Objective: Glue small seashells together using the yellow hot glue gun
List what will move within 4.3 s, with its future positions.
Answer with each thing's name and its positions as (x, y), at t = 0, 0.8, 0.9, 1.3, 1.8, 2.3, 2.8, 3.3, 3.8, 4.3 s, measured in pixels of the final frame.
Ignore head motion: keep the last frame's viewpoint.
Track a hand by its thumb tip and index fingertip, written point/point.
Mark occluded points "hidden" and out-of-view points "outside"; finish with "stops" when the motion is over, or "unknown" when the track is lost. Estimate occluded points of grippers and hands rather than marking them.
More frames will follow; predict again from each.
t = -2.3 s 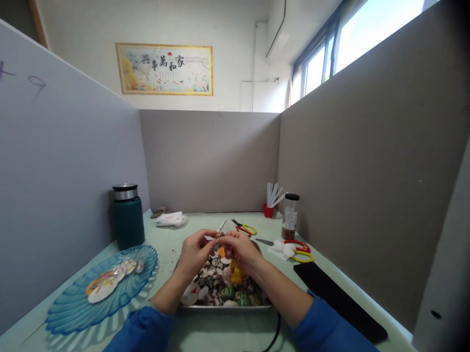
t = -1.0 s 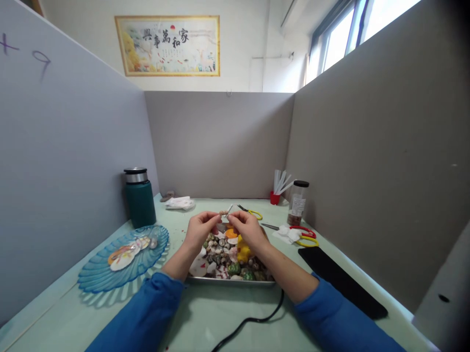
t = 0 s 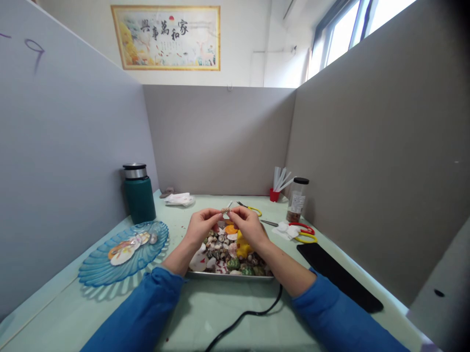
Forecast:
yellow hot glue gun: (243, 246) (243, 246) (243, 246) (243, 246) (243, 246) (243, 246) (247, 243) (253, 209) (251, 214) (250, 215)
small brown seashell cluster: (225, 210) (225, 211) (224, 210) (202, 209) (130, 238) hidden hidden hidden hidden hidden
left hand: (225, 215)/(223, 216) (225, 215)/(222, 218) (224, 215)/(221, 217) (198, 213)/(199, 214) (131, 239)/(127, 238) (180, 218)/(178, 219) (215, 250)/(218, 249) (219, 243)/(222, 243) (212, 233)/(217, 233) (223, 253)/(230, 252)
right hand: (230, 213)/(230, 217) (228, 213)/(229, 218) (229, 213)/(230, 218) (231, 214)/(230, 219) (229, 215)/(229, 221) (236, 222)/(237, 226) (250, 257)/(251, 240) (248, 222)/(243, 214) (244, 224)/(243, 218) (244, 225)/(243, 220)

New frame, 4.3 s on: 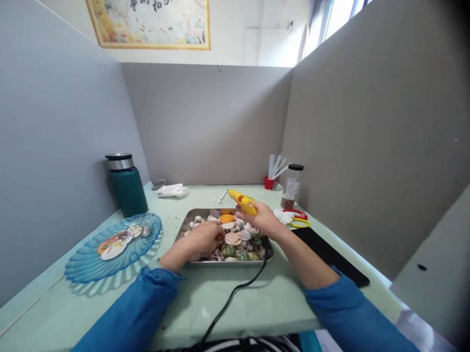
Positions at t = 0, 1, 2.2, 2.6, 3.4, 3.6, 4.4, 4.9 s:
yellow hot glue gun: (244, 202) (245, 202) (244, 204) (236, 204) (233, 207) (232, 205) (238, 204) (238, 204)
large white flat seashell: (191, 252) (191, 252) hidden hidden hidden (197, 229) (198, 229) hidden
left hand: (218, 242)/(225, 240) (201, 249)/(206, 235) (211, 221)/(211, 222) (224, 223)/(223, 230) (199, 230)/(205, 228) (193, 234)/(198, 234) (193, 237)/(195, 238) (203, 241)/(212, 239)
right hand: (237, 214)/(237, 208) (237, 213)/(237, 208) (236, 214)/(236, 210) (226, 221)/(225, 210) (227, 226)/(225, 215) (225, 222)/(224, 212) (230, 218)/(230, 212) (230, 219)/(230, 212)

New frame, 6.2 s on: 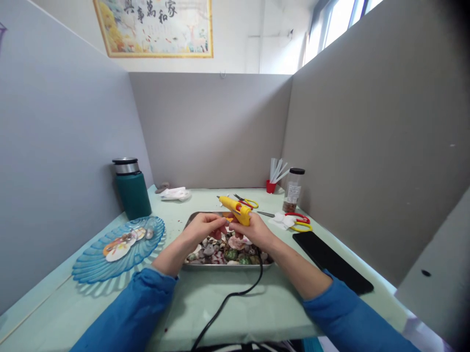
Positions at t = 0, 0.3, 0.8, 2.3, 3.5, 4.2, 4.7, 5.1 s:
yellow hot glue gun: (237, 208) (239, 208) (243, 206) (234, 218) (231, 222) stops
tiny white seashell: (227, 221) (228, 228) (228, 229) (210, 204) stops
left hand: (228, 219)/(228, 228) (228, 224)/(227, 222) (228, 223)/(229, 220) (210, 205)/(210, 206) stops
right hand: (229, 226)/(228, 220) (229, 225)/(229, 221) (234, 223)/(231, 218) (237, 228)/(232, 226) (239, 233)/(229, 225) stops

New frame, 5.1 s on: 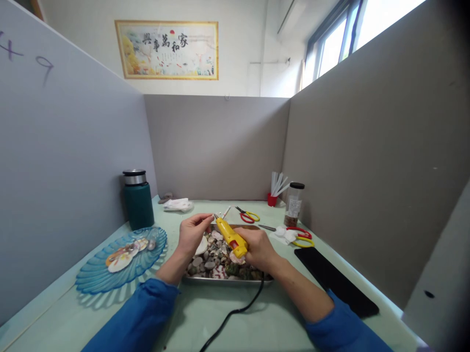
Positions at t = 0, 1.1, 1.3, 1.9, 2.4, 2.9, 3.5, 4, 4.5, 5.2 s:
right hand: (238, 247)/(231, 240) (240, 247)/(231, 241) (240, 247)/(231, 240) (241, 245)/(232, 238) (243, 243)/(232, 233) (240, 246)/(231, 237) (242, 244)/(230, 232) stops

